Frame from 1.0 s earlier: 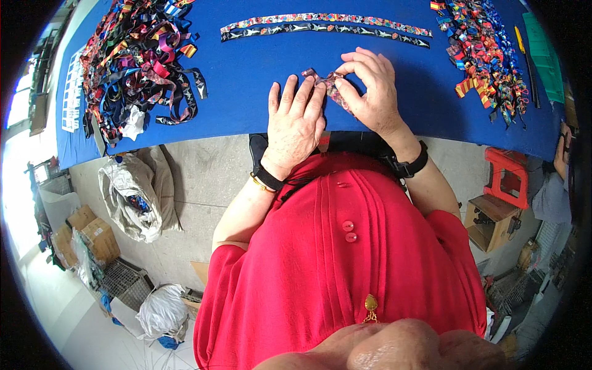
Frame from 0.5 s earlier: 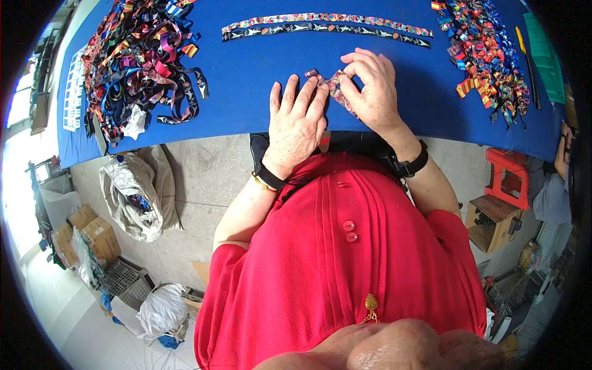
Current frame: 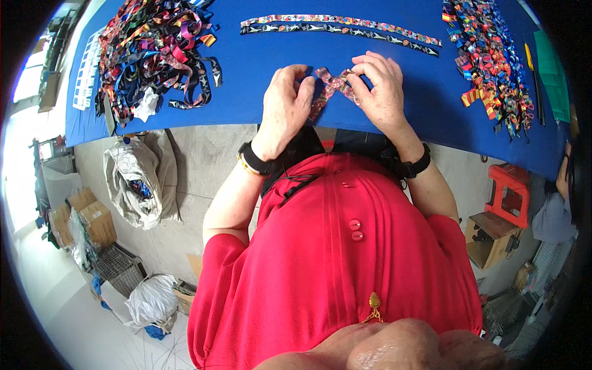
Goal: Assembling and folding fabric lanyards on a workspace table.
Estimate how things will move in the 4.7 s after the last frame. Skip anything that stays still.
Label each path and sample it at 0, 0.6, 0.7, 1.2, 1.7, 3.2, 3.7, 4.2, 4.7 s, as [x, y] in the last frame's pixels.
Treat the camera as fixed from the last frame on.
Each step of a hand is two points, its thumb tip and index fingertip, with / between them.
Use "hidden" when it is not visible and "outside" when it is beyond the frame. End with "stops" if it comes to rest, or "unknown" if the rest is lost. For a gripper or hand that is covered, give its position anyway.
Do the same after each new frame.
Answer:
left hand: [312, 79]/[305, 70] [318, 71]/[311, 74] [316, 70]/[309, 73] [324, 73]/[313, 69] [332, 81]/[321, 75] [331, 91]/[330, 85] [326, 89]/[325, 84] [325, 89]/[323, 84] unknown
right hand: [351, 78]/[355, 74] [349, 79]/[354, 76] [349, 79]/[354, 76] [348, 78]/[352, 75] [350, 80]/[352, 76] [341, 89]/[344, 84] [336, 88]/[339, 84] stops

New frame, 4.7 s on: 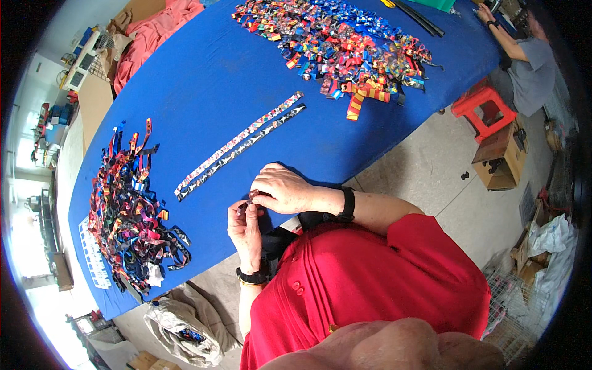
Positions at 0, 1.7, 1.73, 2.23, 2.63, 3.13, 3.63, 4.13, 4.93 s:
pink patterned ribbon bow: [250, 200] [252, 192] [252, 193] [256, 182] stops
right hand: [255, 202]/[258, 195] [258, 188]/[262, 182] [258, 188]/[261, 182] [264, 180]/[269, 174] [278, 176]/[271, 164] [289, 197]/[289, 192] [278, 192]/[260, 183] [277, 190]/[261, 180] [301, 204]/[286, 192]

